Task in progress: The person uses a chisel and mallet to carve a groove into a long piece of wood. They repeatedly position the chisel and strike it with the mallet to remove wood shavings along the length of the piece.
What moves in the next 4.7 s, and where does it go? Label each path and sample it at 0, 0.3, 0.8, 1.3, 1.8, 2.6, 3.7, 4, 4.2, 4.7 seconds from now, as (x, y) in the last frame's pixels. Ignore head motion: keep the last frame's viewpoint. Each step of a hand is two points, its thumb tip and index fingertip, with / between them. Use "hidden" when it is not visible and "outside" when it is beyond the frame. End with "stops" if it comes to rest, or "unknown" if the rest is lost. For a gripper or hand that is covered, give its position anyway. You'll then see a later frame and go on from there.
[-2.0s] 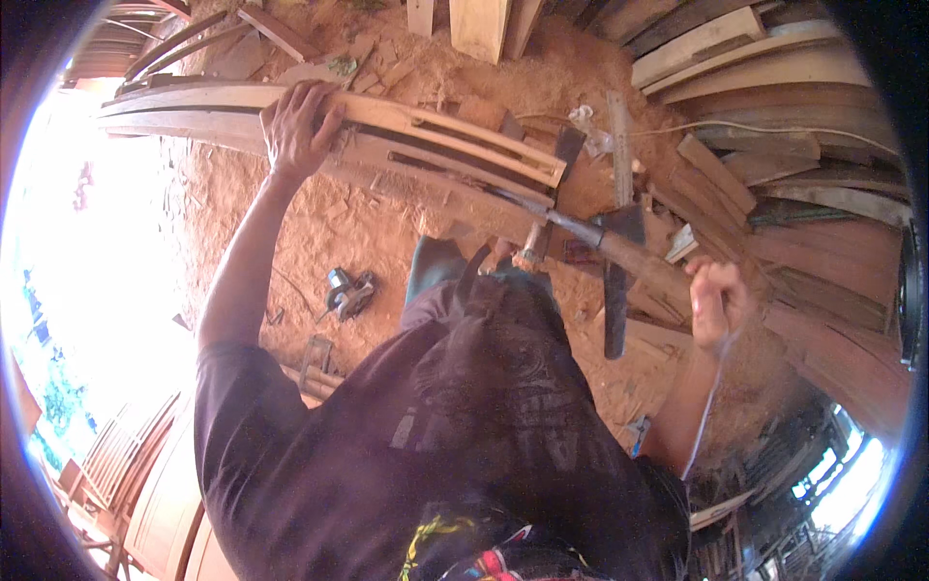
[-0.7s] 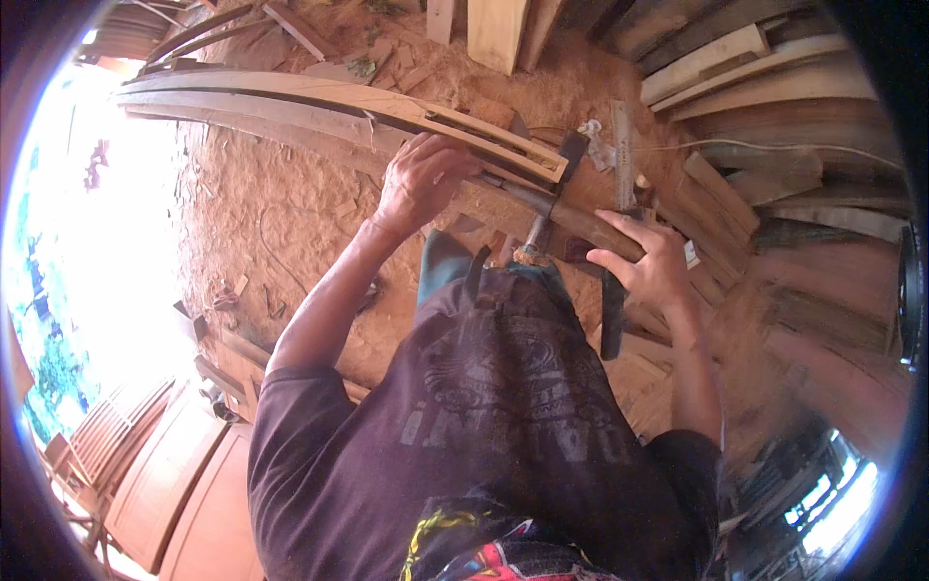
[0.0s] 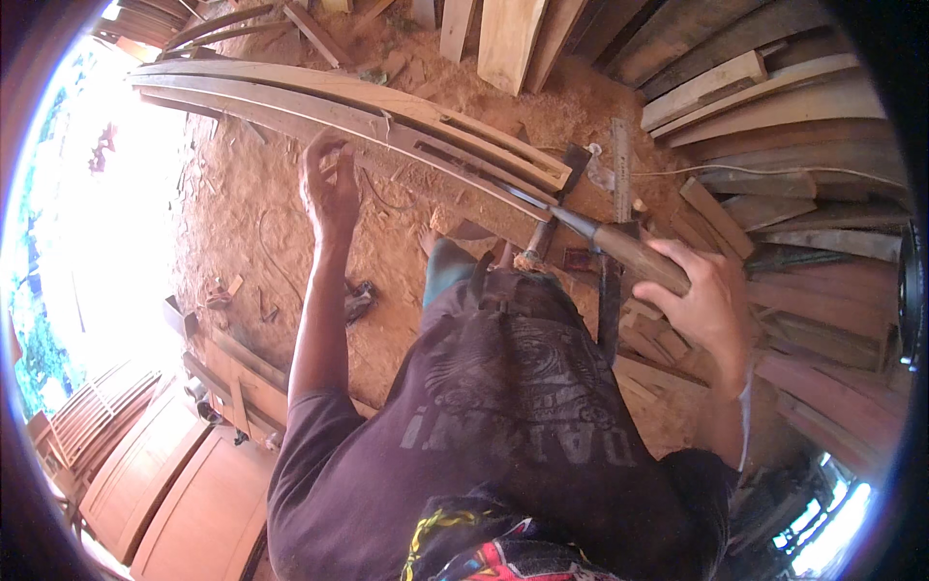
long chisel with wooden handle: (588, 228) (604, 240) (581, 224) (583, 225) (581, 226) (552, 211) (570, 217) (583, 217) (559, 212) (548, 202)
left hand: (354, 150)/(332, 136) (364, 126)/(336, 100) (425, 101)/(414, 87) (427, 104)/(415, 94) (414, 103)/(405, 92) (422, 100)/(413, 92) (413, 104)/(407, 92) (414, 104)/(407, 94) (421, 99)/(415, 91) (428, 108)/(419, 83)
right hand: (641, 290)/(655, 241) (686, 314)/(682, 261) (660, 294)/(647, 237) (644, 281)/(646, 235) (632, 284)/(637, 236) (601, 241)/(609, 221) (607, 263)/(632, 236) (630, 249)/(653, 227) (597, 248)/(620, 227) (569, 224)/(602, 206)

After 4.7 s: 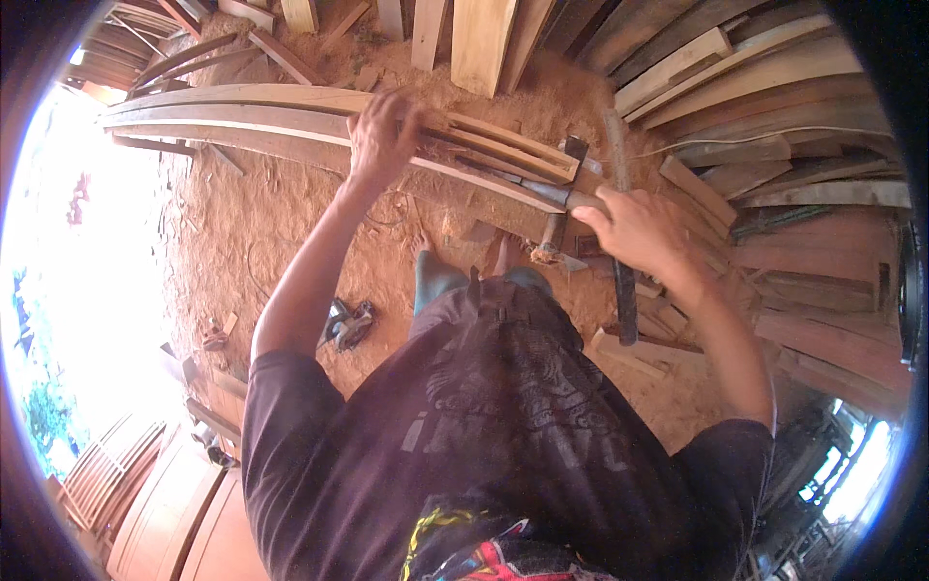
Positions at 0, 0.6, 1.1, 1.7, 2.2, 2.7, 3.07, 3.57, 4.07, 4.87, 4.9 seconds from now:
long chisel with wooden handle: (559, 195) (596, 215) (590, 191) (603, 230) (619, 227) (614, 231) (657, 233) (586, 192) (587, 185) (366, 130) (367, 130)
dark square-headed mallet: (626, 276) (626, 276) (626, 276) (626, 276) (626, 276) (626, 276) (626, 276) (626, 276) (626, 276) (632, 249) (635, 248)
left hand: (429, 115)/(416, 91) (355, 165)/(338, 146) (365, 184)/(334, 142) (603, 264)/(633, 220) (634, 255)/(648, 223) (606, 243)/(609, 224) (664, 258)/(667, 223) (629, 229)/(621, 198) (586, 205)/(591, 173) (327, 97)/(378, 105) (328, 100)/(378, 107)
right hand: (583, 214)/(608, 193) (595, 223)/(613, 205) (599, 212)/(609, 210) (640, 266)/(655, 233) (657, 266)/(628, 209) (643, 257)/(636, 218) (712, 267)/(692, 221) (616, 199)/(596, 156) (710, 166)/(715, 141) (616, 286)/(623, 284) (617, 287)/(624, 285)

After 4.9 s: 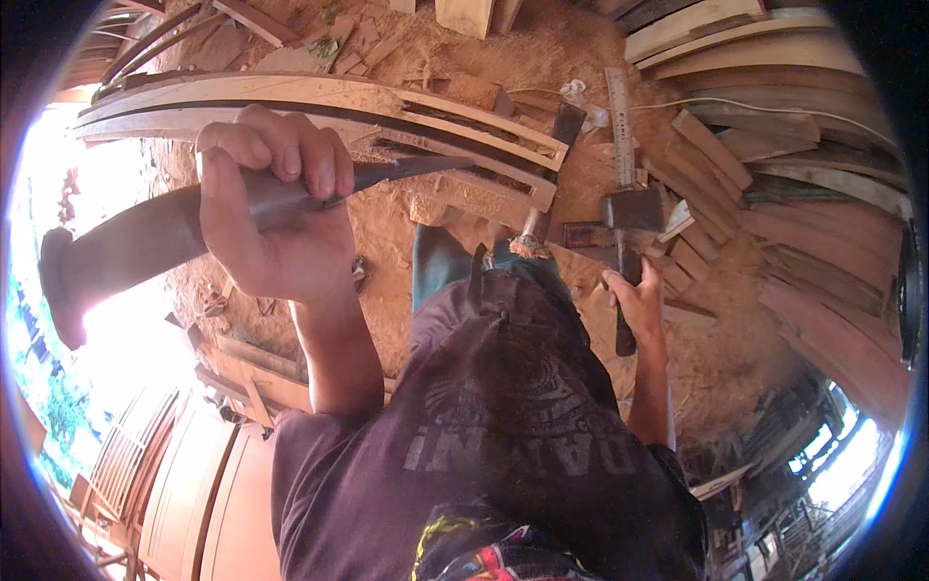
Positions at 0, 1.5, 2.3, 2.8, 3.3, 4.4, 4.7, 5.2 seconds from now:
long chisel with wooden handle: (247, 198) (445, 133) (513, 91) (459, 92) (394, 135) (319, 237) (403, 267) (589, 246)
dark square-headed mallet: (631, 232) (750, 229) hidden (641, 165) (604, 206) (633, 233) stops
left hand: (195, 174)/(251, 166) (505, 118)/(493, 140) (553, 109)/(542, 104) (526, 105)/(513, 134) (481, 113)/(451, 141) (427, 148)/(394, 61) (362, 92)/(337, 67) (358, 103)/(332, 88)
right hand: (609, 269)/(617, 267) (669, 224)/(679, 228) unknown

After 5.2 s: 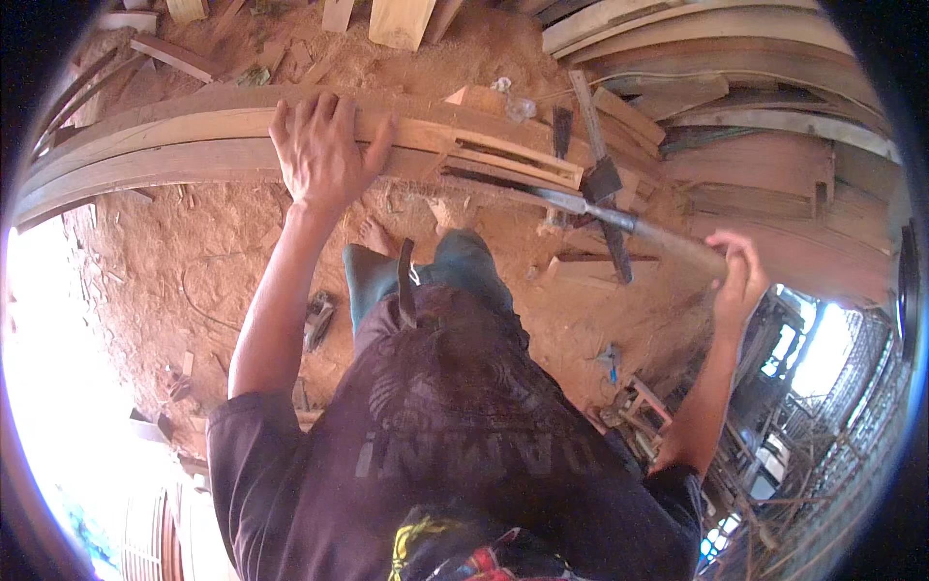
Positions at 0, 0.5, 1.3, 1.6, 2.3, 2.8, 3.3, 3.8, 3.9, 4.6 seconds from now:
long chisel with wooden handle: (617, 219) (621, 222) (622, 231) (583, 212) (616, 218) (576, 206) (560, 199) stops
left hand: (387, 119)/(345, 105) (382, 120)/(341, 110) (383, 118)/(343, 110) (374, 116)/(341, 111) (362, 116)/(333, 114) (360, 112)/(329, 109) (353, 114)/(322, 106) (354, 108)/(329, 98) (379, 124)/(357, 105) (448, 179)/(443, 156)
right hand: (726, 243)/(714, 234) (709, 292)/(692, 234) (681, 273)/(682, 247) (642, 239)/(644, 220) (675, 256)/(663, 223) (630, 233)/(622, 207) (612, 229)/(609, 200) (609, 225)/(606, 195) stops

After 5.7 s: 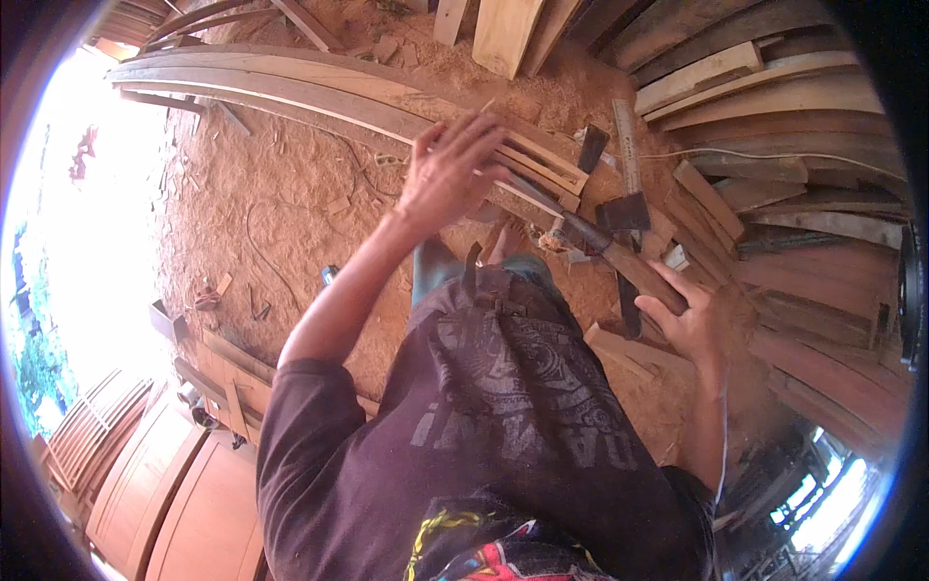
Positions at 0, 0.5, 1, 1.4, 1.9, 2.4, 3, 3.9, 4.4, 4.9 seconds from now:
long chisel with wooden handle: (595, 241) (602, 220) (571, 209) (549, 204) (554, 132) (551, 198) (574, 210) (582, 183) (560, 169) (536, 154)
left hand: (494, 167)/(496, 124) (404, 83)/(394, 65) (409, 81)/(393, 80) (401, 81)/(386, 78) (403, 95)/(396, 81) (413, 88)/(405, 79) (453, 144)/(446, 103) (608, 202)/(611, 165) (506, 105)/(503, 83) (569, 172)/(576, 132)
right hand: (642, 300)/(653, 264) (660, 268)/(663, 227) (616, 250)/(622, 228) (568, 231)/(586, 211) (566, 162)/(575, 165) (553, 206)/(573, 194) (592, 232)/(599, 196) (639, 225)/(569, 155) (297, 109)/(337, 89) (532, 138)/(566, 151)

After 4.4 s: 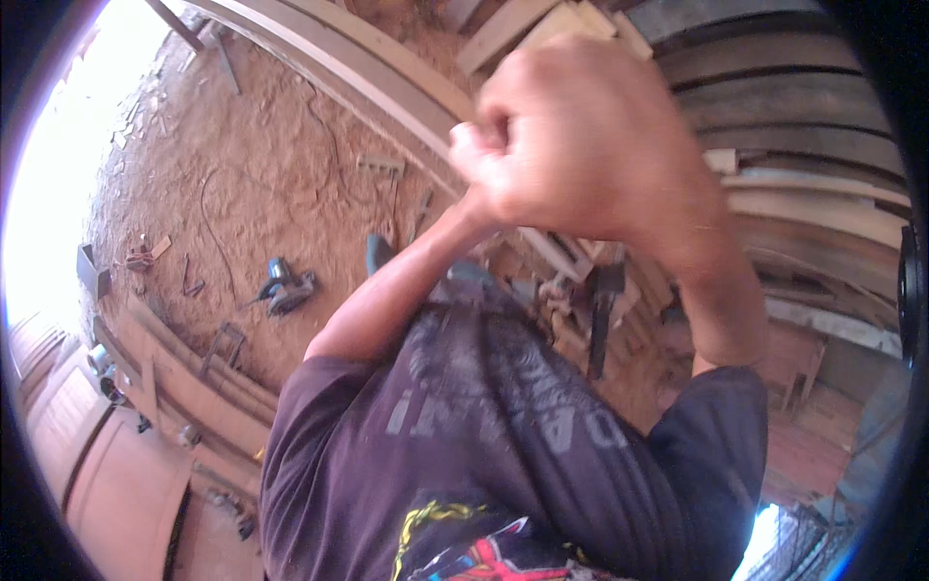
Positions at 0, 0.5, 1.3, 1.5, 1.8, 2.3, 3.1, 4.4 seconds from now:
long chisel with wooden handle: (622, 247) (611, 232) (619, 181) (572, 132) (544, 90) (542, 171) (543, 120) (515, 117)
dark square-headed mallet: (605, 298) (605, 298) (605, 298) (605, 298) (604, 287) (696, 305) hidden (724, 187)
left hand: (578, 176)/(577, 154) (604, 243)/(621, 215) (624, 191)/(611, 161) (609, 175)/(581, 161) (595, 135)/(561, 147) (578, 189)/(582, 155) (572, 139)/(550, 136) (537, 125)/(533, 117)
right hand: (491, 121)/(525, 122) (662, 242)/(671, 255) (712, 210)/(679, 153) (642, 284)/(653, 276) (567, 316)/(590, 303) (619, 291)/(628, 294) (812, 248)/(810, 236) (675, 198)/(687, 168)

